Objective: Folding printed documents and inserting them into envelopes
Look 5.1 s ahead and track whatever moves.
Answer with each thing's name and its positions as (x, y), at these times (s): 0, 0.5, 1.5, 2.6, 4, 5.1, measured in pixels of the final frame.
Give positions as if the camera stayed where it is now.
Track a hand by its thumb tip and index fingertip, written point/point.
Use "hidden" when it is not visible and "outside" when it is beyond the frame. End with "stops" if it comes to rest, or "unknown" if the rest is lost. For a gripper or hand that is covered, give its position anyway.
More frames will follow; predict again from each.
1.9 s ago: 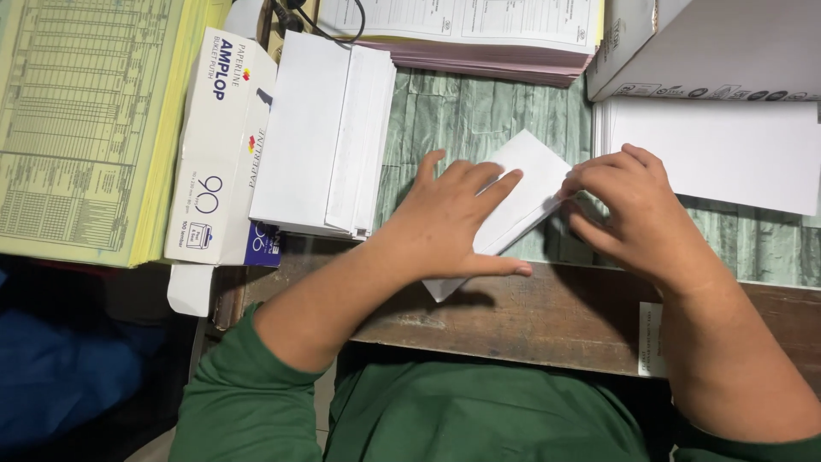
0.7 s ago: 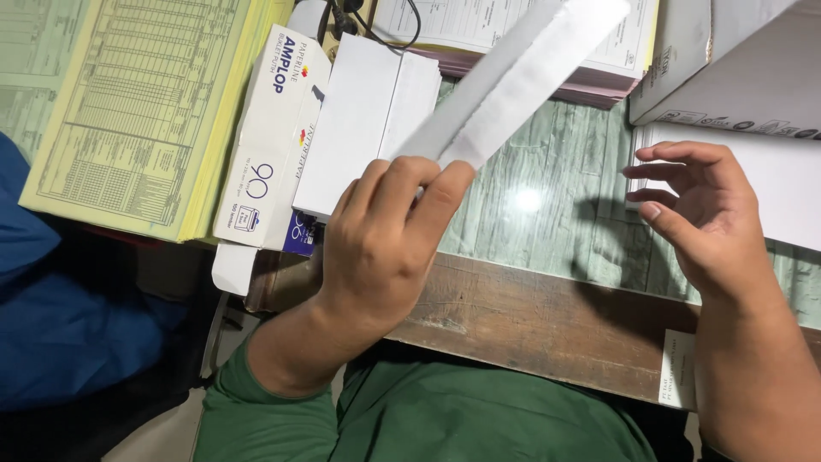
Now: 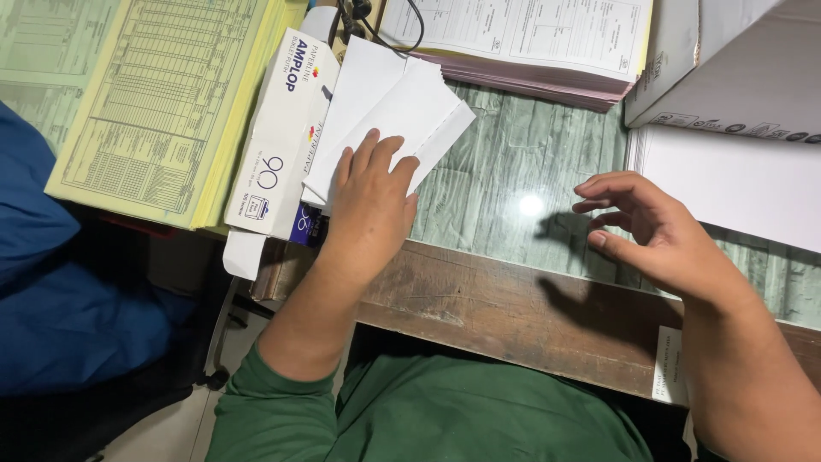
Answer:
white envelope: (395, 148) (385, 146) (371, 136) stops
printed white form sheet: (516, 28) (516, 28) (516, 28) (516, 20) (583, 240) (548, 231)
left hand: (411, 200)/(414, 167) (416, 186)/(399, 139) (404, 186)/(393, 128) (525, 255)/(506, 261) (473, 168)/(463, 99) (515, 239)/(530, 208)
right hand: (594, 237)/(584, 197) (587, 235)/(576, 205) (582, 232)/(572, 207) (632, 60)/(614, 68) (704, 202)/(742, 163) (657, 244)/(641, 231)

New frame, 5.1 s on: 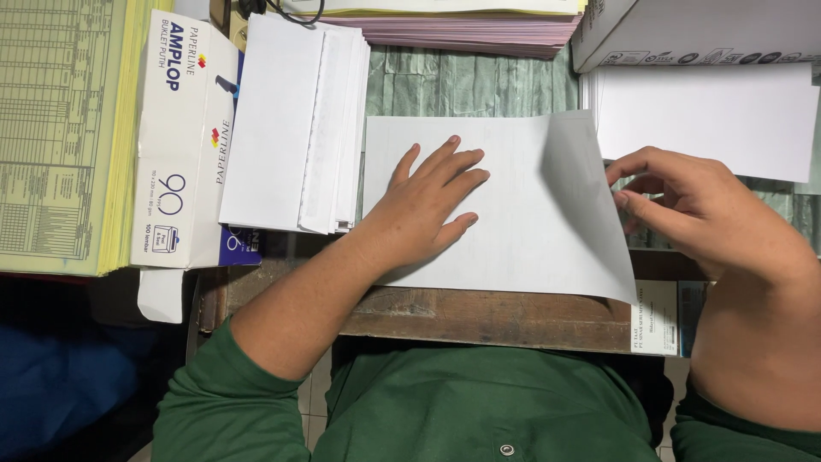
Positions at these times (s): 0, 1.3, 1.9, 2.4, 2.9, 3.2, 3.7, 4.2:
printed white form sheet: (503, 205) (488, 208) (485, 210) stops
left hand: (471, 215)/(483, 180) (498, 256)/(497, 164) (496, 261)/(497, 166) stops
right hand: (618, 200)/(600, 187) (522, 224)/(527, 184) (534, 228)/(534, 175) (576, 166)/(574, 134) (597, 154)/(594, 135) (593, 159)/(596, 133) (510, 252)/(506, 169) (510, 255)/(506, 172)

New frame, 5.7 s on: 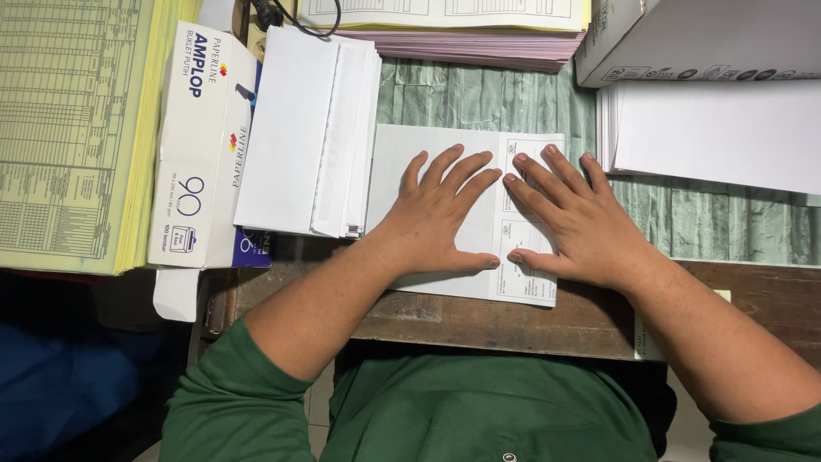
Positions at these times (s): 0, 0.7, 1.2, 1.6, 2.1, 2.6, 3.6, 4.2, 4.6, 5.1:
printed white form sheet: (482, 216) (481, 214) (481, 216) (478, 217) (479, 213) (479, 215) (481, 216) (490, 202) (538, 181) (534, 204)
left hand: (497, 265)/(498, 172) (500, 267)/(501, 168) (501, 268)/(500, 166) (498, 270)/(498, 167) (501, 269)/(500, 167) (501, 270)/(498, 170) (502, 268)/(498, 169) (502, 221)/(492, 132) (459, 258)/(448, 189) (487, 224)/(495, 181)
right hand: (513, 257)/(507, 176) (512, 257)/(506, 176) (512, 263)/(520, 168) (547, 355)/(538, 259) (562, 287)/(555, 253) (563, 198)/(559, 169) (563, 252)/(559, 203) (562, 201)/(602, 120) (630, 169)/(625, 174) (605, 165)/(599, 194)

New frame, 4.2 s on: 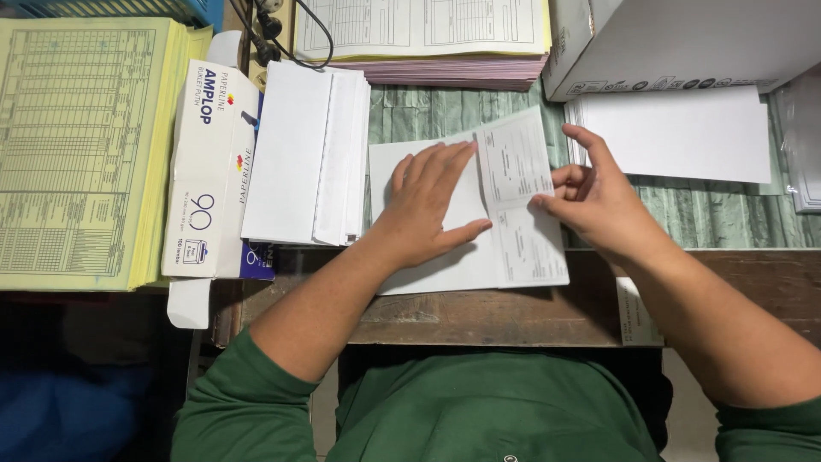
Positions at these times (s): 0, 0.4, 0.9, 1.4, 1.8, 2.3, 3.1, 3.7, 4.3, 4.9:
printed white form sheet: (477, 208) (516, 181) (516, 206) (490, 201) (476, 202) (471, 202) stops
left hand: (489, 223)/(474, 145) (452, 252)/(437, 192) (475, 228)/(480, 188) (456, 228)/(466, 181) (465, 214)/(456, 142) (479, 235)/(462, 158) (478, 246)/(461, 156) (476, 246)/(464, 157) (480, 247)/(465, 155) (482, 250)/(464, 155)
right hand: (541, 203)/(570, 130) (594, 166)/(591, 172) (574, 166)/(572, 192) (525, 195)/(520, 159) (501, 215)/(486, 205) (502, 218)/(496, 171) (513, 229)/(505, 175) (508, 234)/(503, 178) (516, 236)/(503, 177) (509, 219)/(505, 158)

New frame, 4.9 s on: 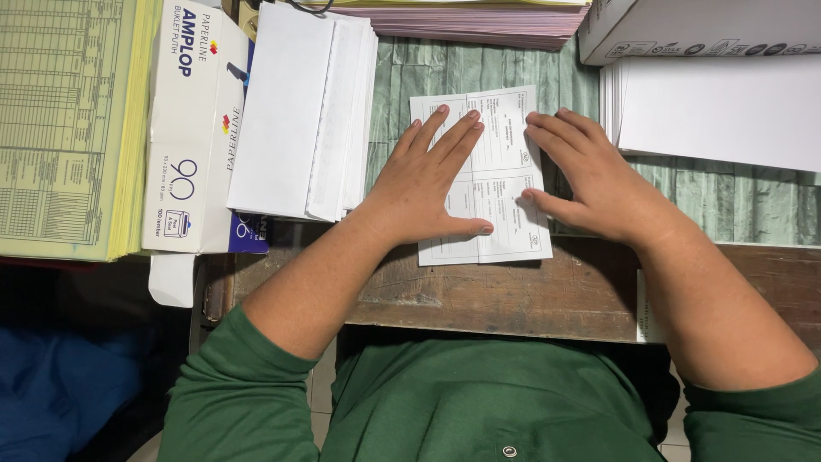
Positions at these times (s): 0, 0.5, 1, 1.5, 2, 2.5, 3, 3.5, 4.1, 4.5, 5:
printed white form sheet: (481, 176) (480, 177) (480, 176) (479, 177) (498, 139) (483, 124) (496, 159) (495, 159) (489, 167) stops
left hand: (492, 232)/(480, 124) (494, 232)/(478, 127) (494, 232)/(477, 127) (492, 248)/(478, 125) (500, 209)/(470, 88) (383, 104)/(404, 80) (471, 148)/(482, 129) (488, 178)/(489, 133) (494, 203)/(492, 146) stops
right hand: (525, 200)/(526, 129) (531, 208)/(530, 148) (584, 303)/(559, 274) (531, 166)/(552, 87) (550, 148)/(560, 95) (540, 155)/(538, 157) (538, 174)/(519, 171) (527, 166)/(522, 143) (524, 183)/(524, 137) (522, 215)/(519, 135) (523, 220)/(518, 138)

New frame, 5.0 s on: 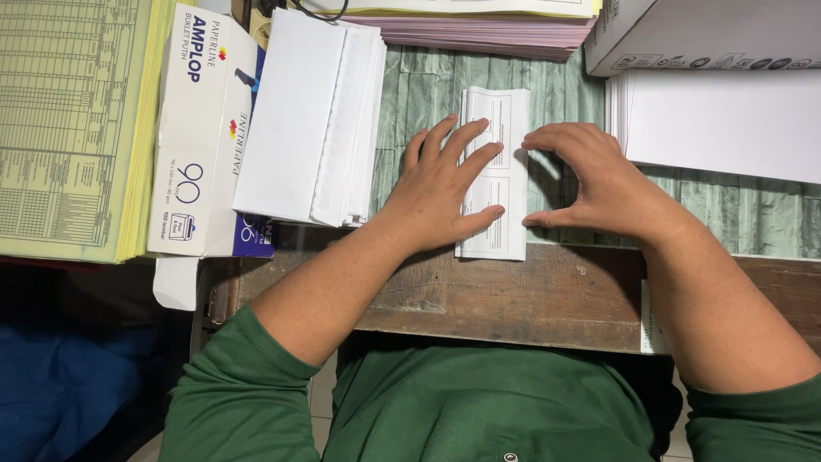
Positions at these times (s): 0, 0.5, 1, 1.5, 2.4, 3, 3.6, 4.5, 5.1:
printed white form sheet: (493, 173) (494, 173) (493, 174) (494, 173) (492, 175) (482, 174) (500, 172) (494, 204) (494, 204)
white envelope: (729, 121) (729, 121) (729, 121) (729, 121) (729, 121) (729, 121) (729, 121) (720, 75) (550, 123)
left hand: (500, 210)/(496, 150) (500, 212)/(497, 149) (502, 214)/(495, 145) (508, 226)/(484, 131) (501, 270)/(470, 169) (498, 283)/(459, 254) (524, 211)/(502, 145) (519, 218)/(518, 145) (462, 139)/(461, 112)
right hand: (526, 228)/(523, 148) (524, 226)/(522, 153) (533, 227)/(505, 164) (551, 202)/(507, 161) (502, 146)/(461, 97) (499, 148)/(464, 93) (685, 169)/(684, 112) (769, 121)/(810, 61) (664, 136)/(697, 77)

